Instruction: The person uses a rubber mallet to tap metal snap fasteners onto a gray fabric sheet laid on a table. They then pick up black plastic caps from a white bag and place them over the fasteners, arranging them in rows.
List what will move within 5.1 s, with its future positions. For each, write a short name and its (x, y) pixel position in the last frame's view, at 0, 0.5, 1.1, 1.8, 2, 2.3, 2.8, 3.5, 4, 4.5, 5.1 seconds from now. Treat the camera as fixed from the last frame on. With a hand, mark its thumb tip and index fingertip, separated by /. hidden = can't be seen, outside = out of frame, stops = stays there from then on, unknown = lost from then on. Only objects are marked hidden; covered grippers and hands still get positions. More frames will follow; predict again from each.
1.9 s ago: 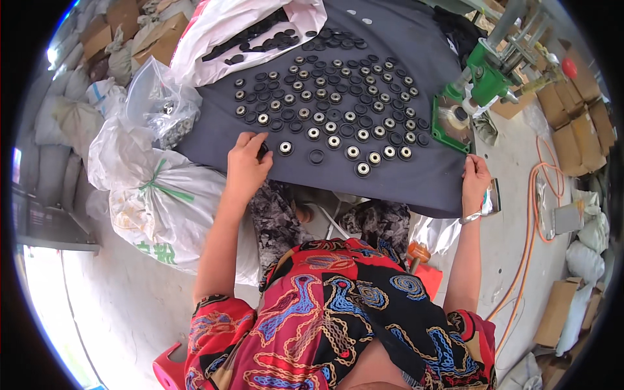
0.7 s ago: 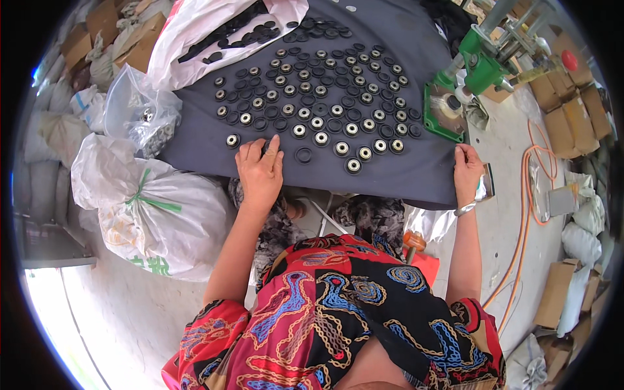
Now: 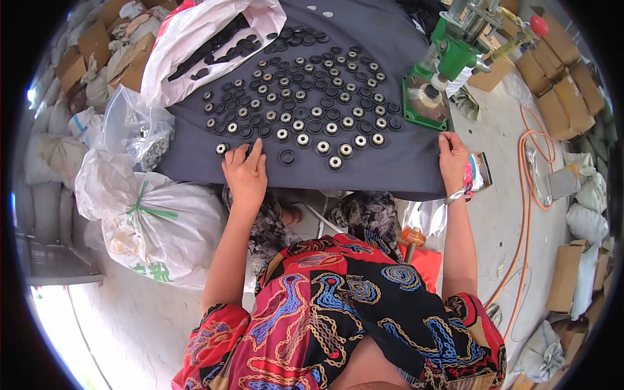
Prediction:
black plastic cap: (287, 156) (284, 155) (300, 170) (322, 192) (340, 190) (343, 180) (347, 163) (337, 162) (329, 162) stops
black plastic cap: (395, 123) (395, 123) (395, 123) (395, 123) (395, 123) (395, 123) (395, 123) (395, 123) (399, 125) (402, 128) (399, 154)
left hand: (262, 158)/(258, 143) (294, 168)/(295, 152) (305, 173)/(311, 164) (313, 172)/(321, 154) (312, 173)/(322, 159) (229, 148)/(235, 138) (229, 141)/(226, 137) (233, 142)/(229, 138) (233, 142)/(230, 138) (284, 160)/(281, 141) (336, 182)/(341, 160)
right hand: (441, 136)/(441, 136) (442, 135)/(442, 136) (442, 136)/(442, 136) (320, 216)/(319, 198) (348, 192)/(354, 184) (394, 177)/(394, 164) (349, 173)/(348, 155) (338, 180)/(331, 157) (397, 131)/(401, 122) (397, 137)/(398, 120) (396, 161)/(396, 145)

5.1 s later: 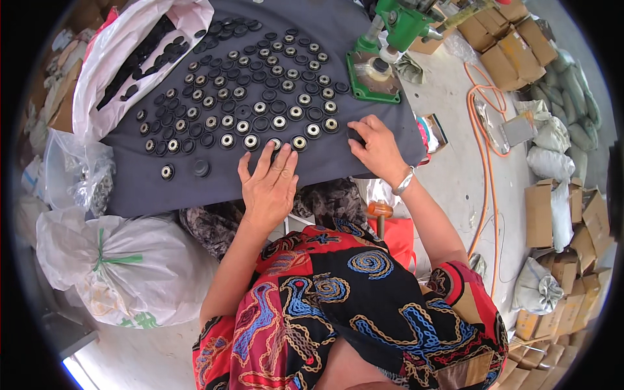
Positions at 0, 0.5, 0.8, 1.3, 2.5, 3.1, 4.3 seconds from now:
black plastic cap: (354, 135) (296, 143) stops
black plastic cap: (315, 114) (315, 114) (315, 114) (309, 111) (312, 130) stops
black plastic cap: (341, 88) (341, 88) (341, 88) (341, 88) (341, 88) (342, 88) (334, 121)
left hand: (294, 178)/(295, 154) (251, 155)/(235, 132) (254, 152)/(236, 131) (249, 153)/(233, 132) (246, 153)/(233, 136) stops
right hand: (352, 142)/(350, 125) (302, 152)/(293, 135) (300, 151)/(296, 138) (313, 118)/(313, 108) (316, 138)/(311, 126) (345, 95)/(341, 83) (336, 130)/(333, 114)

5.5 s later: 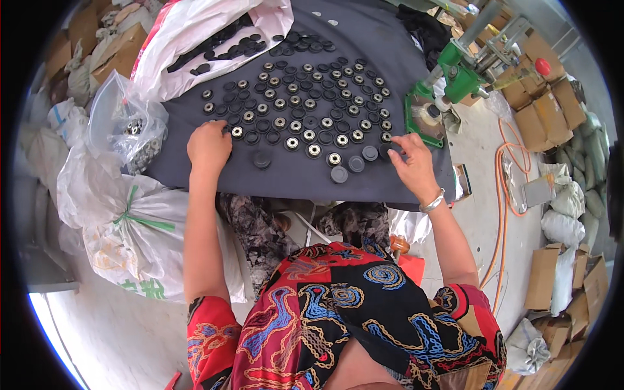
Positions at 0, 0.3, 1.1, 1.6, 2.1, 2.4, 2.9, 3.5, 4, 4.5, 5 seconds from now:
black plastic cap: hidden (228, 122) (227, 116) (341, 180) (362, 135) (343, 138) (342, 139) hidden hidden hidden hidden
black plastic cap: hidden hidden hidden hidden hidden hidden hidden (225, 109) (220, 114) (228, 125) (235, 135)
left hand: (224, 131)/(222, 123) (225, 133)/(223, 126) (226, 122)/(222, 108) (336, 179)/(340, 174) (213, 138)/(212, 133) (221, 143)/(218, 138) (210, 145)/(208, 138) (198, 145)/(197, 138) unknown
right hand: (392, 154)/(394, 139) (398, 155)/(399, 142) (382, 159)/(383, 142) (342, 194)/(339, 168) (363, 145)/(360, 127) (347, 147)/(343, 131) (346, 148)/(342, 133) (236, 121)/(238, 118) (223, 126)/(220, 114) (239, 126)/(231, 119) (246, 140)/(236, 131)

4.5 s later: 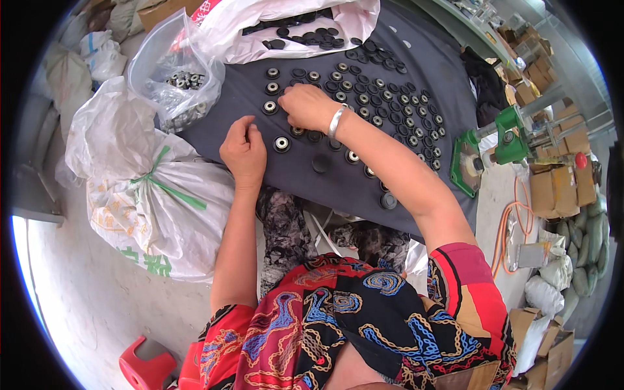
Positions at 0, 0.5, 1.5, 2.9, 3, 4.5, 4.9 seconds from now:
black plastic cap: (290, 114) (295, 127) (289, 124) stops
black plastic cap: (315, 136) (315, 135) (315, 135) hidden hidden (348, 156) (348, 156)
black plastic cap: hidden hidden hidden (328, 141) (328, 141) (370, 169) (367, 172)
right hand: (296, 118)/(289, 107) (302, 136)/(293, 122) (318, 144)/(310, 132) (327, 149)/(338, 140) (326, 150)/(337, 140) (374, 178)/(374, 165) (364, 172)/(367, 158)

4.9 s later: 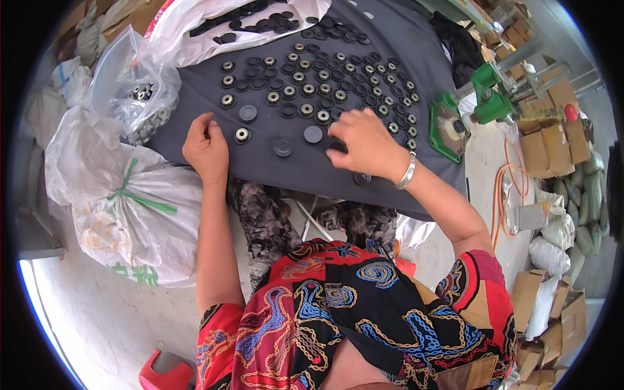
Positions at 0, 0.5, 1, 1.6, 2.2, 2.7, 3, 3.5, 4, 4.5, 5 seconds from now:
black plastic cap: (289, 110) (284, 110) (278, 120) (340, 127) (329, 124) stops
black plastic cap: hidden hidden hidden hidden hidden (323, 101) (323, 101) (369, 91) (431, 167) (413, 144) (412, 140)
right hand: (333, 149)/(335, 134) (284, 117)/(285, 103) (290, 126)/(284, 114) (345, 138)/(337, 119) (338, 126)/(329, 110) (334, 101)/(327, 97) (331, 106)/(325, 95) (368, 101)/(368, 89) (427, 172)/(428, 160) (415, 154)/(408, 135) (425, 132)/(418, 116)

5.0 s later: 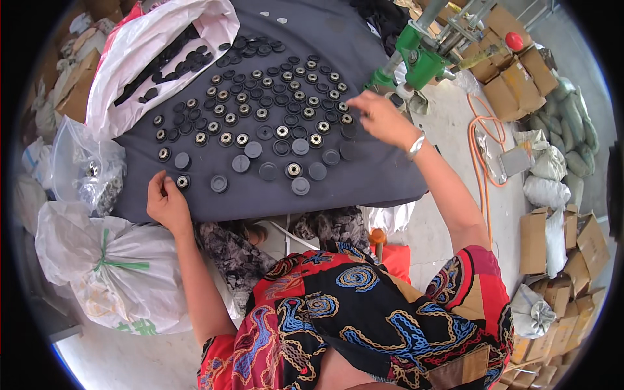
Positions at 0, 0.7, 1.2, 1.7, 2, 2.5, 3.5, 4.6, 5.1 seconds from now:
black plastic cap: hidden (336, 70) (326, 78) (349, 78) (349, 76) (341, 69) (340, 67) (336, 63) (324, 63)
right hand: (362, 118)/(350, 105) (335, 76)/(340, 72) (323, 90)/(329, 82) (348, 84)/(350, 77) (349, 84)/(350, 75) (341, 75)/(340, 65) (341, 71)/(341, 63) (331, 63)/(336, 52) (325, 69)/(327, 63)

